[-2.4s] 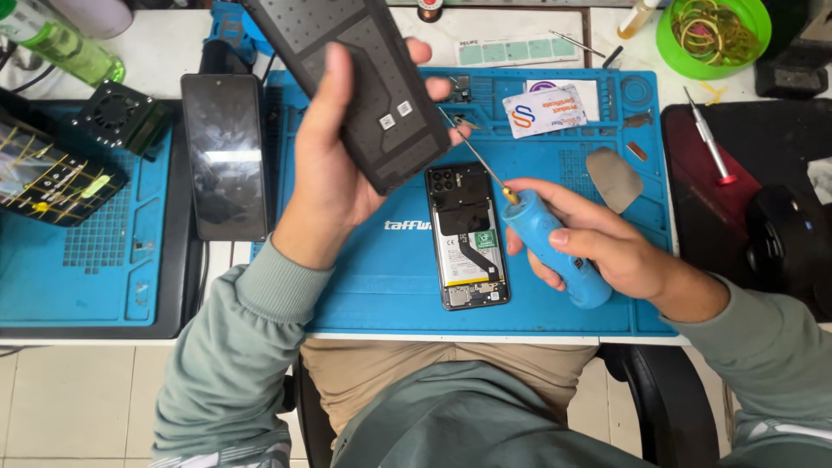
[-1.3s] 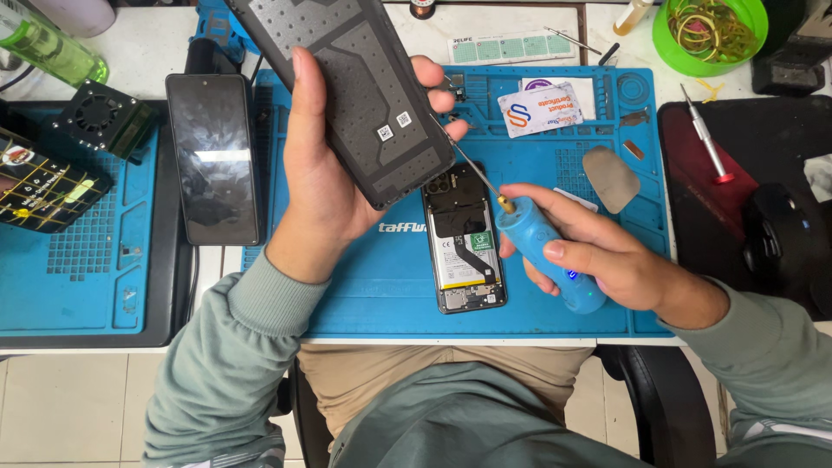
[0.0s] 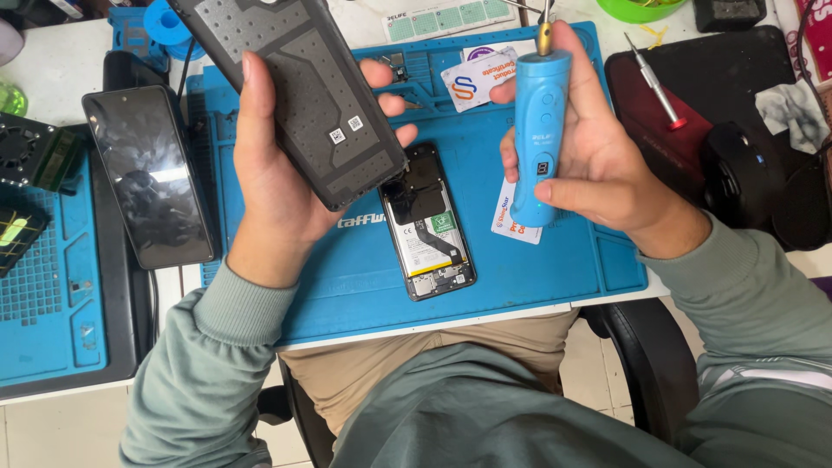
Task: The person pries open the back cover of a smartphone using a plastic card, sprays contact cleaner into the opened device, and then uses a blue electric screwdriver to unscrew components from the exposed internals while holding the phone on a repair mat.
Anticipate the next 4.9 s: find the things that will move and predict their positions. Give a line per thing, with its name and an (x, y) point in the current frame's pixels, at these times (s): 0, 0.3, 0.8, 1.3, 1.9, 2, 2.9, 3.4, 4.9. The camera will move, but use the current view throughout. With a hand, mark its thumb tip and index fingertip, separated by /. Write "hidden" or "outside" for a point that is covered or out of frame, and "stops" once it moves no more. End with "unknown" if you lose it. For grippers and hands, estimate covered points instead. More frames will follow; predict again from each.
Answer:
black phone back cover: (299, 85) (300, 84) (298, 83) (296, 84) (299, 77) (299, 77) (313, 71) (333, 86) (359, 114)
blue electric rotary tool: (539, 138) (542, 133) (541, 137) (539, 137) (529, 139) (530, 126) (511, 145) (518, 111) (538, 143)
left hand: (236, 63)/(354, 62) (240, 63)/(357, 62) (232, 64)/(354, 60) (226, 64)/(355, 60) (240, 54)/(362, 62) (240, 50)/(362, 52) (231, 53)/(348, 33) (266, 66)/(354, 38) (313, 82)/(394, 67)
right hand: (541, 190)/(567, 29) (544, 184)/(569, 28) (545, 187)/(561, 29) (544, 186)/(551, 23) (521, 132)/(510, 60) (521, 120)/(515, 50) (514, 117)/(476, 90) (518, 70)/(490, 64) (539, 98)/(498, 103)

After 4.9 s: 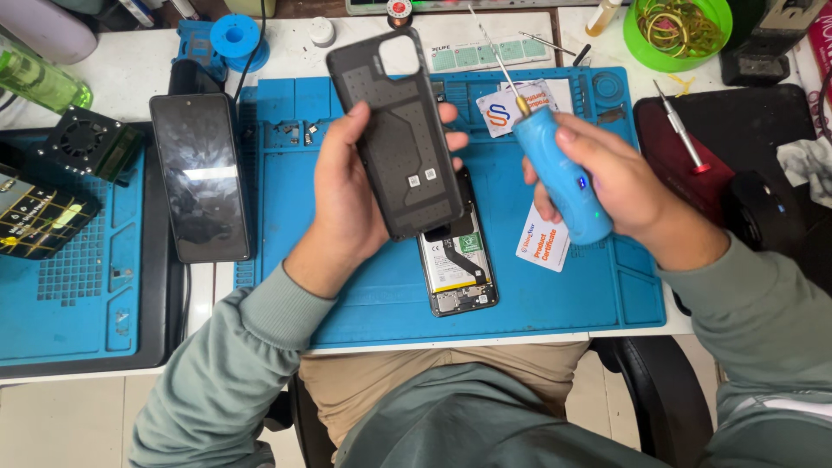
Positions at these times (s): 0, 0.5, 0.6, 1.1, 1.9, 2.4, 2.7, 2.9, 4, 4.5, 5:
black phone back cover: (397, 134) (378, 123) (360, 115) (355, 124) (387, 142) (372, 137) (360, 135) (346, 132) (340, 165) (332, 169) (332, 169)
blue electric rotary tool: (562, 175) (543, 207) (542, 225) (535, 238) (542, 234) (553, 255) (555, 266) (563, 281) (580, 232) (541, 296) (542, 299)
left hand: (358, 102)/(433, 94) (306, 90)/(409, 74) (286, 82)/(390, 64) (281, 80)/(380, 49) (399, 120)/(434, 79) (374, 110)/(374, 48) (360, 103)/(365, 40) (340, 98)/(362, 48) (351, 134)/(338, 113) (438, 195)/(432, 149) (448, 180)/(446, 151)
right hand: (566, 133)/(525, 135) (540, 188)/(501, 160) (542, 209)/(495, 177) (533, 224)/(491, 191) (545, 222)/(504, 183) (554, 246)/(512, 203) (560, 260)/(517, 218) (567, 283)/(522, 234) (572, 208)/(543, 181) (534, 272)/(507, 234) (514, 296)/(502, 233)

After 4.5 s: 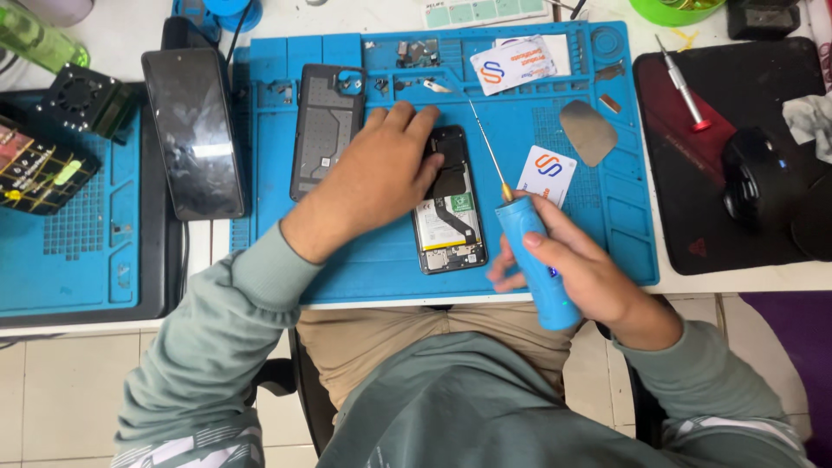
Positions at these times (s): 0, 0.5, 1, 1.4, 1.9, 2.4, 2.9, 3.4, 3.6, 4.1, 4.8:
blue electric rotary tool: (538, 263) (540, 264) (750, 208) (748, 197) (646, 216) (555, 280) (561, 282) (564, 283) (561, 279) (559, 286) (561, 287)
opened smartphone with exposed battery: (445, 200) (450, 195) (453, 192) (465, 189) (411, 77) (359, 81) (387, 90) (398, 97) (404, 98) (394, 94) (384, 87)
left hand: (435, 162)/(430, 114) (446, 146)/(444, 117) (449, 146)/(447, 116) (467, 176)/(471, 121) (432, 107)/(431, 44) (424, 125)/(425, 32) (434, 162)/(446, 47) (436, 171)/(455, 57) (440, 157)/(456, 60) (436, 141)/(451, 61) (431, 139)/(464, 74)
right hand: (531, 237)/(505, 201) (510, 261)/(500, 201) (712, 193)/(771, 151) (706, 186)/(762, 138) (676, 189)/(628, 152) (564, 256)/(509, 244) (576, 260)/(518, 248) (581, 262)/(518, 251) (572, 259)/(516, 243) (567, 268)/(514, 252) (576, 270)/(517, 255)

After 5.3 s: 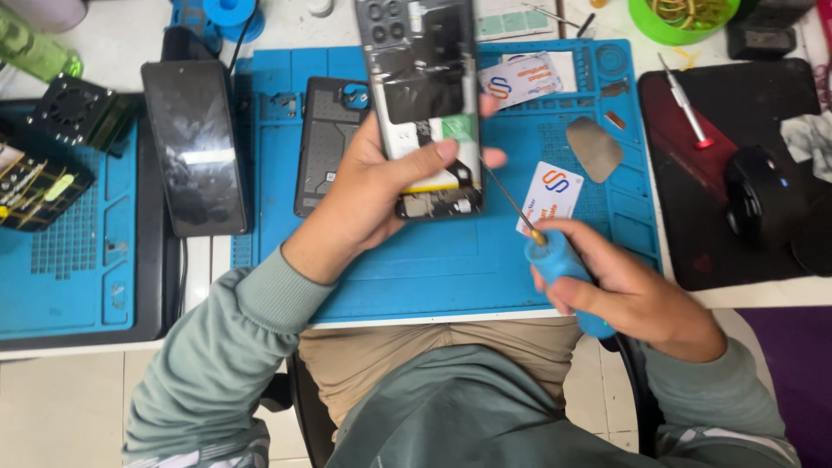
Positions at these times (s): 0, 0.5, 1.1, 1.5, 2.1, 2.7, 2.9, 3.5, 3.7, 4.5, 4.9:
blue electric rotary tool: (569, 283) (551, 222) (562, 231) stops
opened smartphone with exposed battery: (422, 101) (330, 69) (410, 122) (414, 126) (420, 127) (419, 127) (420, 128) (419, 128) (417, 125) stops
black computer mouse: (759, 194) (759, 194) (756, 187) (759, 191) (749, 192) (741, 192) (740, 191) (741, 188) (741, 188) (752, 187) (752, 190)
left hand: (444, 145)/(459, 86) (368, 98)/(358, 42) (433, 156)/(445, 107) (438, 159)/(452, 112) (443, 158)/(455, 108) (444, 157)/(455, 110) (443, 158)/(455, 109) (442, 156)/(455, 111) (440, 156)/(454, 110) (438, 151)/(448, 101) (437, 150)/(447, 101)
right hand: (552, 289)/(524, 235) (523, 251)/(522, 200) (722, 193)/(753, 164) (732, 201)/(757, 178) (728, 202)/(749, 180) (713, 201)/(735, 177) (713, 204)/(736, 178) (711, 199)/(742, 172) (712, 199)/(744, 172) (727, 201)/(758, 183) (727, 203)/(759, 184)

